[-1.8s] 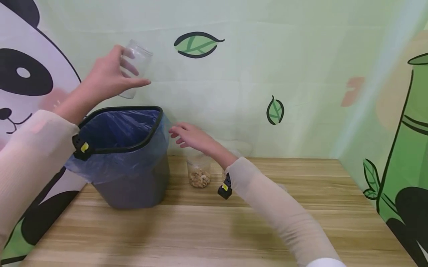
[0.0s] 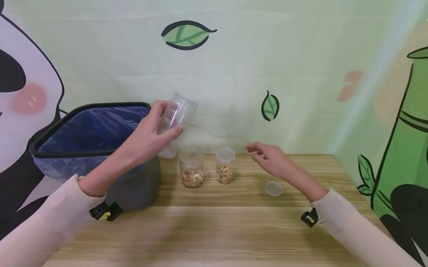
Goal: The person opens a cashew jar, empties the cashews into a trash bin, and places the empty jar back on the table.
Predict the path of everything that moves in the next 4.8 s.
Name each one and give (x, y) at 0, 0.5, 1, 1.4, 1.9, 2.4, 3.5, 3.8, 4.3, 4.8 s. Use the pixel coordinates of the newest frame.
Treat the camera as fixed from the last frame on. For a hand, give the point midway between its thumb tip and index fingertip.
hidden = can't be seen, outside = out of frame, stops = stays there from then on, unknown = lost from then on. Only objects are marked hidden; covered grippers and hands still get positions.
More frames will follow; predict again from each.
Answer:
empty clear plastic jar: (175, 125) (196, 152) (219, 181) (237, 184) (247, 182) (250, 177) (250, 173) (253, 169) stops
round translucent lid: (274, 188) (274, 188) (274, 188) (274, 188) (273, 188) (272, 181) stops
left hand: (181, 118) (197, 146) (218, 169) (235, 174) (247, 172) (249, 169) (247, 166) (241, 180) (216, 175) (223, 161)
right hand: (244, 149) (252, 155) (256, 165) (259, 175) (262, 181) (261, 175) (264, 165) (263, 153) (241, 152) (224, 148)

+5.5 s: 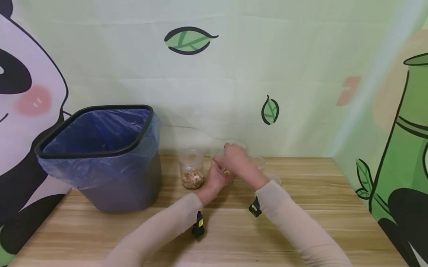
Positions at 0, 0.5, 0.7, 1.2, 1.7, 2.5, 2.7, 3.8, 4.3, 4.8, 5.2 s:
narrow clear cashew jar: (226, 172) (225, 178) (224, 179) (224, 183) stops
round translucent lid: (222, 155) (221, 160) (220, 162) (223, 169) (222, 169) (224, 169) (224, 169) (220, 169) (224, 168) (222, 169) (220, 169)
left hand: (225, 161) (224, 166) (222, 168) (228, 174) stops
right hand: (217, 152) (216, 158) (215, 159) (214, 167) (211, 165) (220, 168) (222, 167) (211, 162) (219, 167) (215, 165) (210, 167)

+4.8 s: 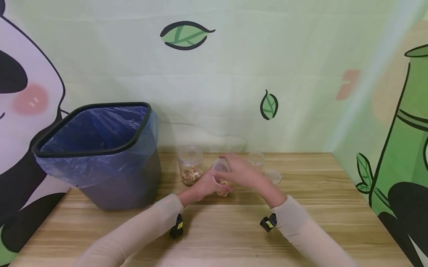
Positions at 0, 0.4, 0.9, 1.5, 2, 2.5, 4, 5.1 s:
round translucent lid: (221, 165) (219, 165) (224, 165) (222, 166) (220, 165) (224, 165) (226, 161) (241, 174)
left hand: (228, 171) (227, 172) (228, 171) (227, 172) (228, 174) (228, 172) (227, 170) (220, 179)
right hand: (214, 162) (209, 163) (220, 164) (212, 160) (212, 158) (220, 163) (217, 159) (231, 172)

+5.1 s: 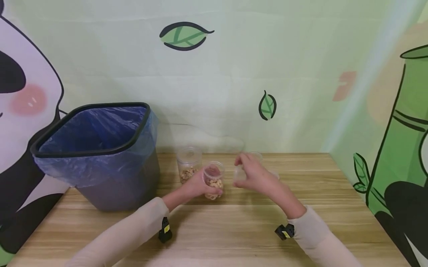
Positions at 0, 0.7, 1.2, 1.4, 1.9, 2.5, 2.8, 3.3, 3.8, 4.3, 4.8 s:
narrow clear cashew jar: (213, 182) (209, 181) (209, 181) (209, 182) (209, 181) (209, 181) (210, 181) (210, 182) (203, 179) (189, 173) (185, 171)
round translucent lid: (239, 174) (230, 185) (224, 179) (224, 180) (223, 179) (223, 175) (224, 172) (227, 171) (227, 173) (229, 175) (233, 177)
left hand: (219, 179) (215, 178) (214, 178) (214, 178) (214, 178) (214, 178) (214, 179) (215, 179) (210, 175) (198, 169) (194, 163)
right hand: (230, 172) (226, 184) (222, 177) (221, 176) (221, 178) (220, 177) (219, 174) (220, 171) (220, 170) (221, 171) (218, 162)

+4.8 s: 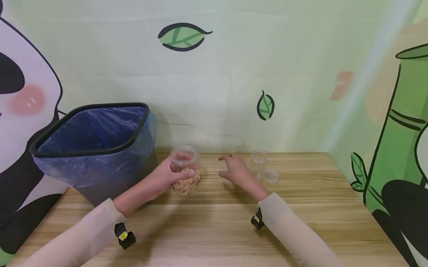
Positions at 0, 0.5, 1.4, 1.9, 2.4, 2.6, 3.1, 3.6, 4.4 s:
narrow clear cashew jar: (184, 171) (178, 160) (169, 136) (133, 102) (112, 93) (108, 92) (97, 79) (97, 86) (89, 79)
left hand: (193, 163) (189, 156) (182, 140) (152, 102) (133, 95) (130, 95) (117, 82) (117, 86) (106, 88)
right hand: (217, 162) (205, 152) (190, 145) (174, 144) (157, 138) (151, 133) (143, 130) stops

